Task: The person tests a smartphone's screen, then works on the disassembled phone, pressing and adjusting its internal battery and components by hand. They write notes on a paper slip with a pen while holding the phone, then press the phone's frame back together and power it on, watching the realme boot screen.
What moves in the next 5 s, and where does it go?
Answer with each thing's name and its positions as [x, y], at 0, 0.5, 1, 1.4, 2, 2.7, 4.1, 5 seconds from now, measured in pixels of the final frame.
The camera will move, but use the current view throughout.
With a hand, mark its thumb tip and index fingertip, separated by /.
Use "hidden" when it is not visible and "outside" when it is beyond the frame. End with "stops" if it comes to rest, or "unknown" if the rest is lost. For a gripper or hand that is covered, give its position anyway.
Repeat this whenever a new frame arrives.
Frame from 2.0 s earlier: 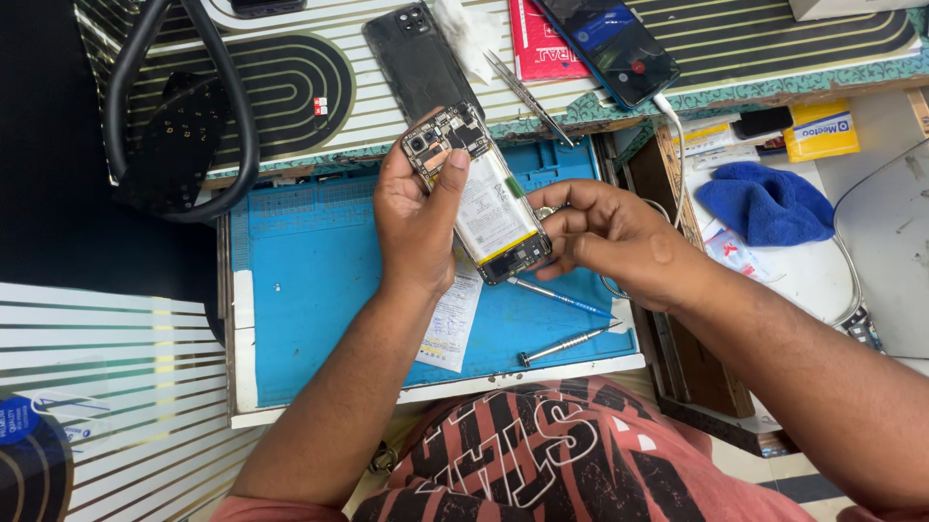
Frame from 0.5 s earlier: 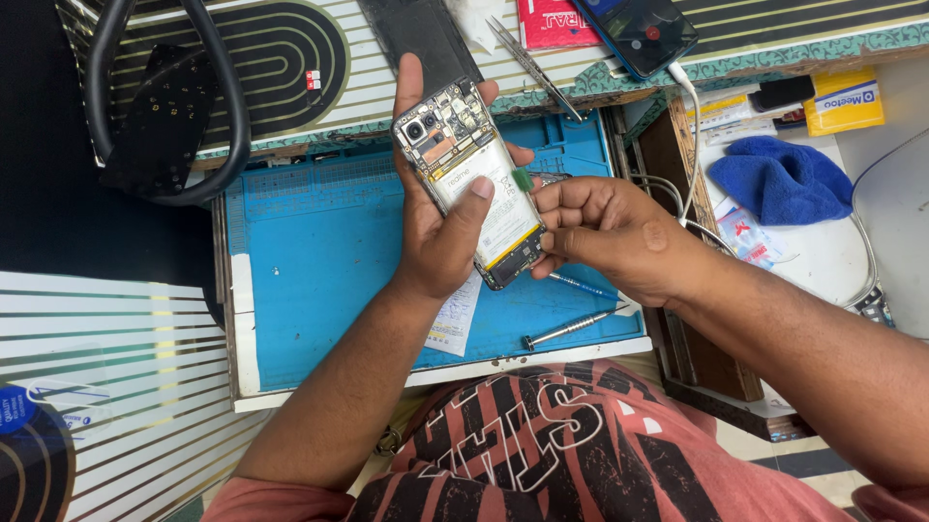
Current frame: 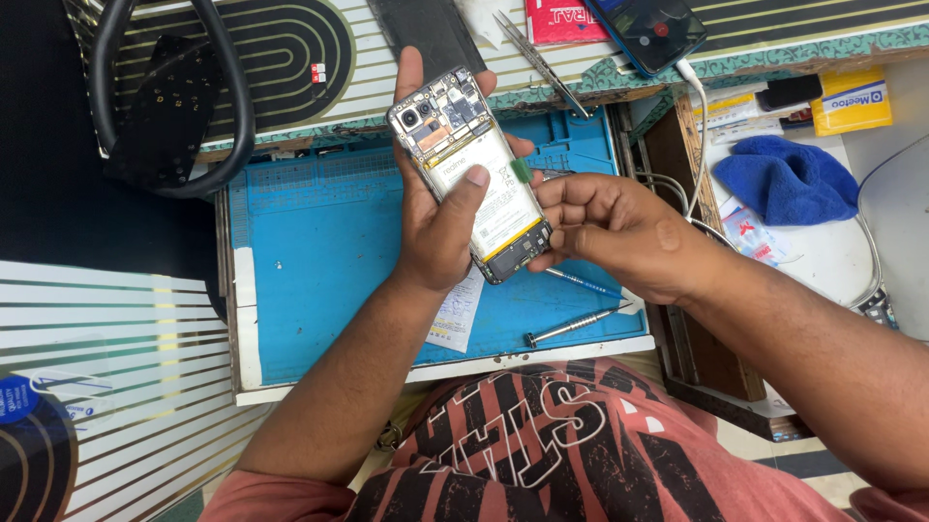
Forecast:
realme smartphone with open back: [470, 175] [475, 183] [486, 168] [489, 168] [546, 222] [549, 215] [534, 206] [528, 191]
left hand: [483, 171]/[406, 74] [492, 177]/[415, 81] [503, 185]/[472, 89] [520, 210]/[541, 131] [534, 263]/[588, 219] [525, 221]/[592, 195] [498, 171]/[581, 193] [513, 208]/[539, 120]
right hand: [554, 235]/[519, 209] [548, 239]/[520, 217] [555, 233]/[522, 217] [580, 208]/[548, 192] [594, 201]/[561, 129] [594, 194]/[581, 146] [583, 188]/[568, 150] [571, 212]/[555, 146]

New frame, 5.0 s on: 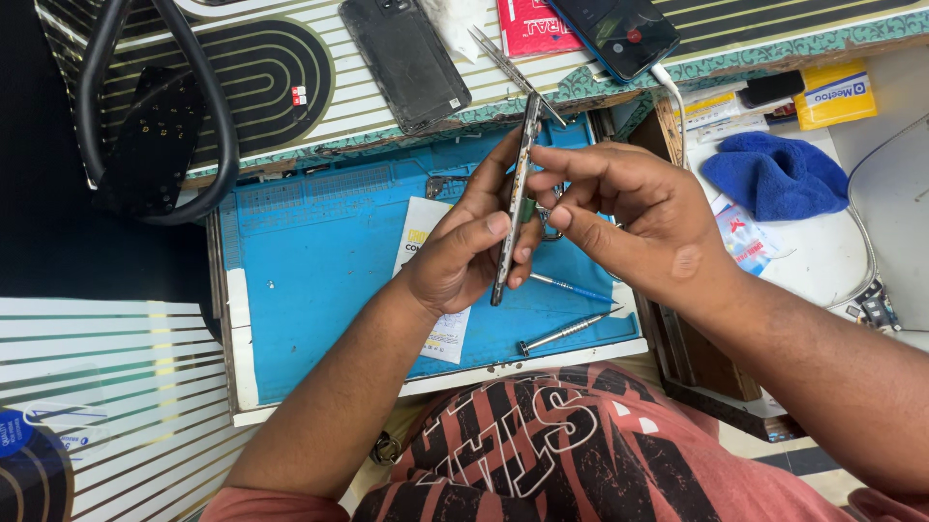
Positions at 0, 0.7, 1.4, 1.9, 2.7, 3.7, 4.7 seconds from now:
realme smartphone with open back: [517, 199] [523, 194] [525, 192] [523, 192] [525, 194] [530, 195] [540, 186]
left hand: [502, 217]/[525, 127] [539, 227]/[490, 113] [546, 233]/[487, 118] [548, 232]/[483, 118] [552, 230]/[483, 120] [553, 233]/[488, 123] [497, 187]/[495, 120]
right hand: [560, 218]/[541, 153] [560, 221]/[548, 158] [564, 211]/[556, 163] [564, 212]/[556, 163] [564, 209]/[558, 167] [567, 210]/[563, 169] [582, 181]/[574, 149]

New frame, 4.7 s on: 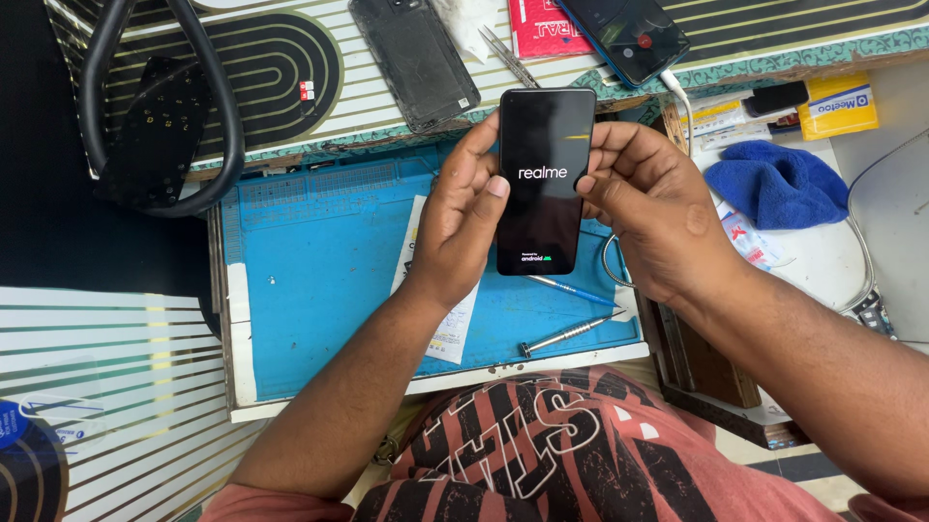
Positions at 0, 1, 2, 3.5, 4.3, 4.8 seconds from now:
realme smartphone with open back: [543, 181] [545, 205] [537, 191] [516, 152] [507, 175] [505, 203]
white and yellow printed packet: [436, 287] [436, 287] [436, 287] [436, 287] [416, 237] [360, 241]
left hand: [500, 182]/[498, 114] [507, 200]/[504, 133] [496, 174]/[501, 114] [370, 206]/[359, 157] [414, 227]/[382, 201] [351, 241]/[337, 214]
right hand: [585, 177]/[578, 144] [576, 199]/[572, 156] [567, 187]/[567, 146] [544, 165]/[536, 103] [536, 179]/[524, 128] [536, 208]/[519, 161]

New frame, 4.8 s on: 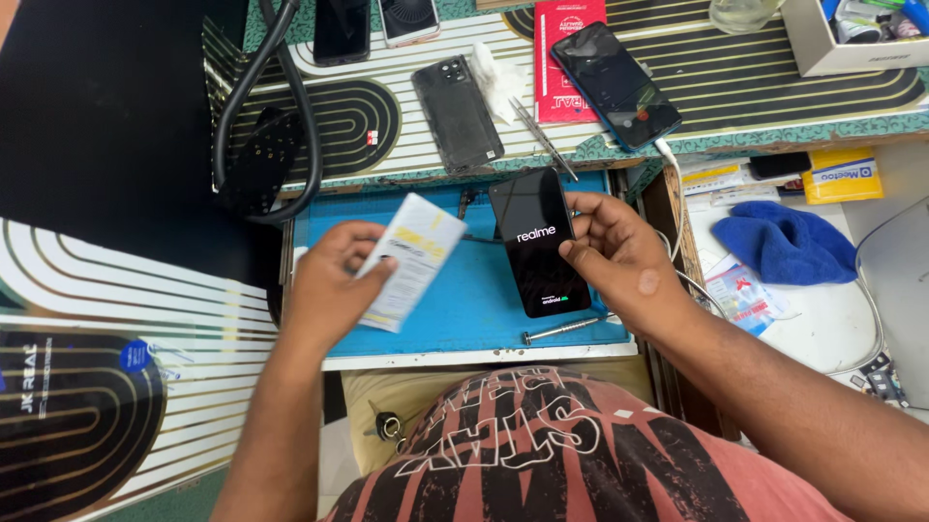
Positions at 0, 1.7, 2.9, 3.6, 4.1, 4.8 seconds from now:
white and yellow printed packet: [406, 261] [379, 282] stops
left hand: [396, 262]/[387, 237] [163, 308]/[129, 268] [342, 258]/[337, 249] [224, 334]/[251, 310] [442, 213]/[460, 206] [491, 240]/[564, 239]
right hand: [567, 249]/[554, 205] [572, 252]/[561, 209] [573, 258]/[564, 217] [574, 261]/[561, 219] [581, 247]/[572, 207] [573, 260]/[579, 225]

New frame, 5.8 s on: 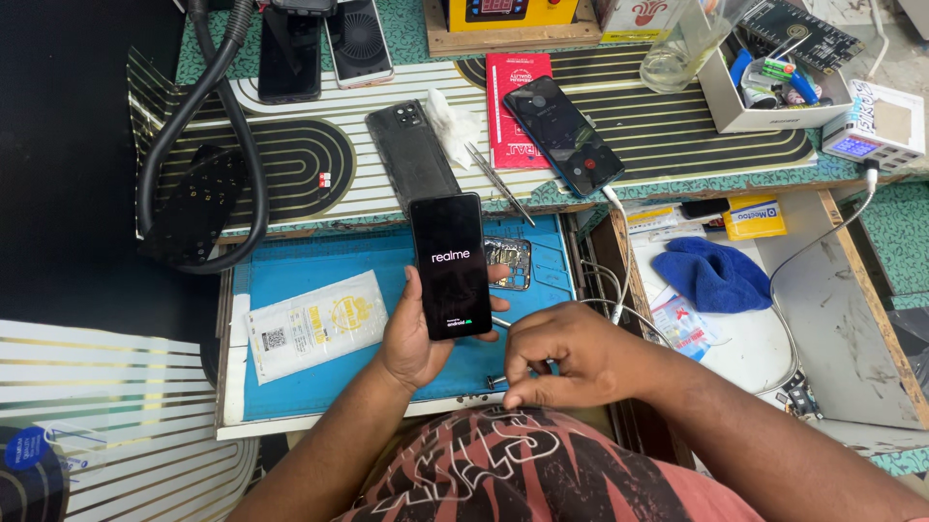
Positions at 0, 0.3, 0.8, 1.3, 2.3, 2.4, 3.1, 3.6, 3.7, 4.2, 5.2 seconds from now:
realme smartphone with open back: [451, 267] [447, 262] [452, 264] [459, 266] [459, 260] [458, 261] [451, 266] [441, 266] [434, 264] [426, 263] [444, 267]
blue smartphone with call screen: [563, 136] [563, 136] [563, 136] [563, 136] [574, 151] [571, 153] [567, 158] [562, 163] stops
silver precision screwdriver: [501, 378] [501, 378] [501, 378] [501, 378] [501, 378] [501, 378] [501, 378] [501, 378] [501, 378] [507, 361] [517, 324]
left hand: [402, 264]/[476, 249] [399, 262]/[475, 248] [405, 264]/[478, 248] [411, 264]/[483, 248] [411, 259]/[486, 242] [411, 260]/[486, 243] [404, 262]/[477, 247] [392, 267]/[468, 250] [385, 267]/[463, 248] [377, 267]/[452, 245] [393, 266]/[468, 246]
right hand: [515, 397]/[527, 385] [547, 265]/[550, 260] [537, 262]/[525, 216] [582, 216]/[598, 150] [571, 206]/[616, 111] [567, 206]/[616, 111] [585, 208]/[628, 116] [536, 355]/[540, 340] [528, 386]/[526, 355] [518, 380]/[521, 358] [534, 343]/[536, 324]

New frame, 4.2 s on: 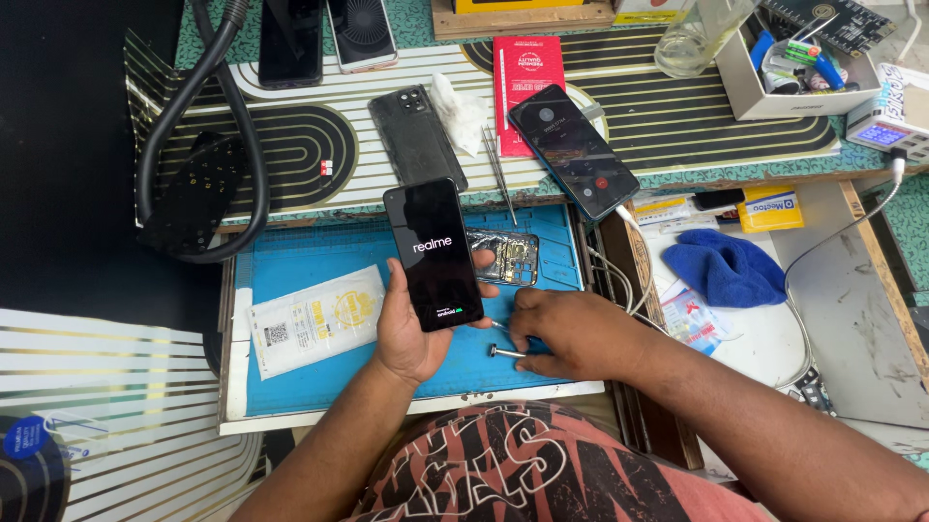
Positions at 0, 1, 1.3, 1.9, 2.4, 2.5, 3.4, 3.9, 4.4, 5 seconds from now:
realme smartphone with open back: [434, 254] [452, 257] [453, 256] [444, 254] [450, 256] [451, 256] [453, 258] [456, 259] [458, 265] [463, 264]
blue smartphone with call screen: [573, 151] [573, 151] [573, 151] [573, 151] [573, 151] [573, 151] [573, 151] [572, 156] [575, 159] [577, 170]
silver precision screwdriver: [515, 354] [526, 316] [522, 314] [518, 325] [517, 327] [518, 327] [524, 332] [538, 335] stops
left hand: [384, 257]/[460, 236] [401, 256]/[477, 237] [402, 255]/[482, 240] [394, 255]/[471, 237] [400, 255]/[471, 236] [400, 255]/[474, 237] [404, 255]/[480, 241] [407, 255]/[480, 245] [407, 261]/[478, 249] [412, 259]/[485, 245]
right hand: [525, 372]/[528, 350] [542, 335]/[544, 316] [538, 328]/[537, 305] [527, 338]/[528, 313] [523, 342]/[524, 313] [523, 343]/[525, 314] [529, 329]/[536, 310] [620, 202]/[657, 148] [594, 240]/[643, 148] [591, 250]/[640, 158]

